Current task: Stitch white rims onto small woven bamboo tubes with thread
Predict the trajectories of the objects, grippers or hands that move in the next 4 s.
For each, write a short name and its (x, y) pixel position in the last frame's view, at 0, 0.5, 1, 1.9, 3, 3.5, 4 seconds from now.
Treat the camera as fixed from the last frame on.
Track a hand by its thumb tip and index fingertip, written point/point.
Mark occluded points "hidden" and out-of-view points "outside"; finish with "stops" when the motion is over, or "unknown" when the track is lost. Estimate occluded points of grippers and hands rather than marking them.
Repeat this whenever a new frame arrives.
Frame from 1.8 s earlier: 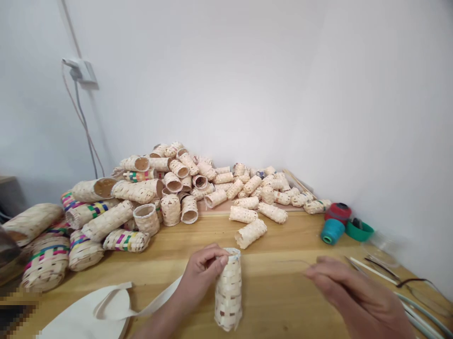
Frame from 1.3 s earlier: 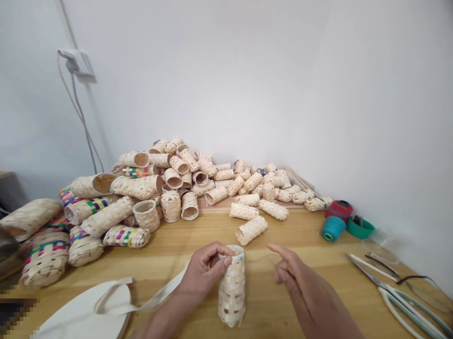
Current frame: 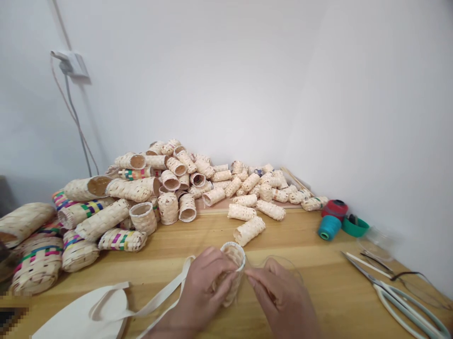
woven bamboo tube with white rim and blue stitches: (231, 273) (235, 262) (239, 265) (234, 260) (244, 274) (224, 259) (229, 270)
needle with thin thread: (245, 269) (247, 274) (252, 278) (246, 275) (247, 241) hidden hidden
left hand: (234, 271)/(239, 276) (239, 278)/(246, 280) (246, 280)/(252, 285) (237, 275)/(243, 278) (249, 293)/(255, 293) (228, 257)/(232, 264) (231, 259)/(234, 267)
right hand: (253, 277)/(244, 280) (250, 274)/(248, 287) (251, 278)/(250, 269) (254, 286)/(242, 278) (250, 241)/(250, 255) unknown

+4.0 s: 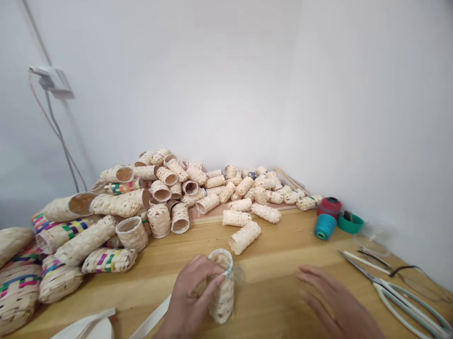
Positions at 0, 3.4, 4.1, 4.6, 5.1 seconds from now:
woven bamboo tube with white rim and blue stitches: (222, 286) hidden (181, 227) (242, 296) (241, 301)
needle with thin thread: hidden outside (376, 336) (265, 290) (246, 279)
short wide woven bamboo tube: (132, 234) (132, 234) (152, 239) (156, 251) (156, 251)
right hand: (307, 294)/(301, 283) outside unknown

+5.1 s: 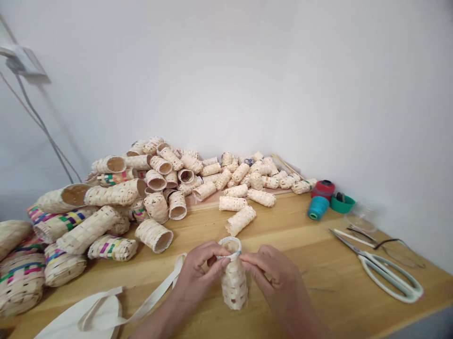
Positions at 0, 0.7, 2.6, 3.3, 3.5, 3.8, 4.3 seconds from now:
woven bamboo tube with white rim and blue stitches: (234, 276) (232, 275) (232, 259) (232, 260) (234, 262) (221, 258) (223, 258)
needle with thin thread: (239, 257) (238, 258) (242, 264) (239, 251) (246, 241) (271, 275) (248, 273)
left hand: (231, 257)/(233, 263) (230, 258)/(232, 266) (235, 275)/(243, 276) (234, 277)/(240, 282) (232, 275)/(239, 281) (225, 257)/(231, 256) (224, 257)/(230, 261)
right hand: (247, 261)/(239, 265) (246, 262)/(238, 266) (252, 266)/(241, 268) (240, 253)/(241, 267) (251, 236)/(247, 249) (299, 259)/(291, 279) (251, 279)/(251, 290)

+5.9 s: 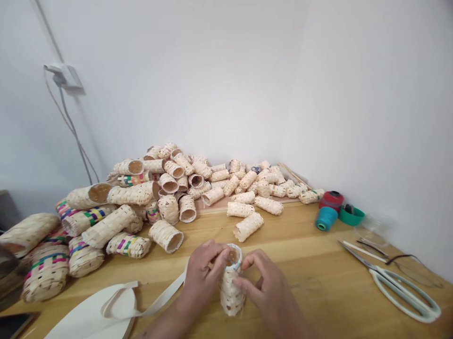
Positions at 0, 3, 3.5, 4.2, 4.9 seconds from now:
woven bamboo tube with white rim and blue stitches: (232, 282) (218, 290) (219, 301) (242, 312) (232, 294)
needle with thin thread: (237, 268) (229, 242) (226, 248) (264, 221) hidden
left hand: (229, 250)/(234, 257) (224, 244)/(232, 251) (232, 252)/(237, 267) (247, 293)/(250, 305) (235, 262)/(235, 279)

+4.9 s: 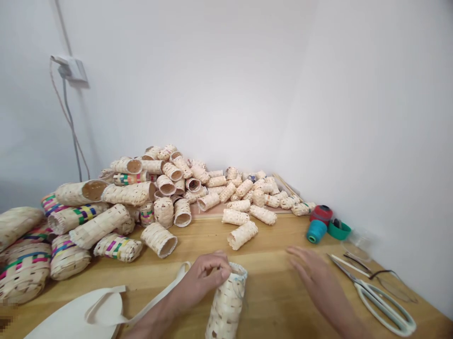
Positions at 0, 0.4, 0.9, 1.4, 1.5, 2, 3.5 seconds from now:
woven bamboo tube with white rim and blue stitches: (227, 302) (230, 294) (227, 278) (228, 288) (229, 292) (225, 309) (234, 295)
needle with thin thread: hidden hidden hidden (255, 266) (259, 265) (274, 265) (260, 267)
left hand: (231, 269)/(229, 287) (234, 264)/(234, 278) (227, 252)/(226, 266) (226, 257)/(222, 275) (226, 259)/(223, 276) (229, 267)/(223, 285) (231, 265)/(228, 281)
right hand: (293, 259)/(288, 256) (240, 284)/(246, 282) unknown

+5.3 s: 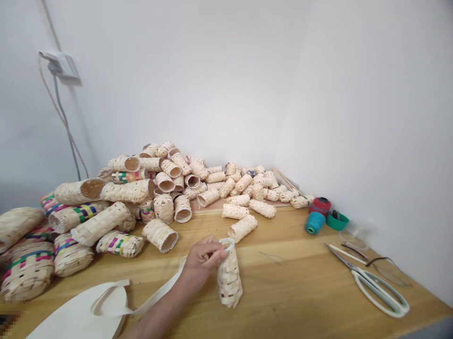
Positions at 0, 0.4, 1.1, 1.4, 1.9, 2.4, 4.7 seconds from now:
woven bamboo tube with white rim and blue stitches: (229, 274) (231, 278) (233, 281) (231, 286) (233, 284) (239, 289) (227, 287)
needle with thin thread: hidden hidden hidden (239, 266) (253, 253) (241, 265) (342, 220)
left hand: (228, 250)/(226, 264) (239, 266)/(233, 271) (242, 280)/(238, 280) (244, 281)/(239, 283) (245, 285)/(238, 288) (245, 289)/(240, 292) (231, 265)/(230, 275)

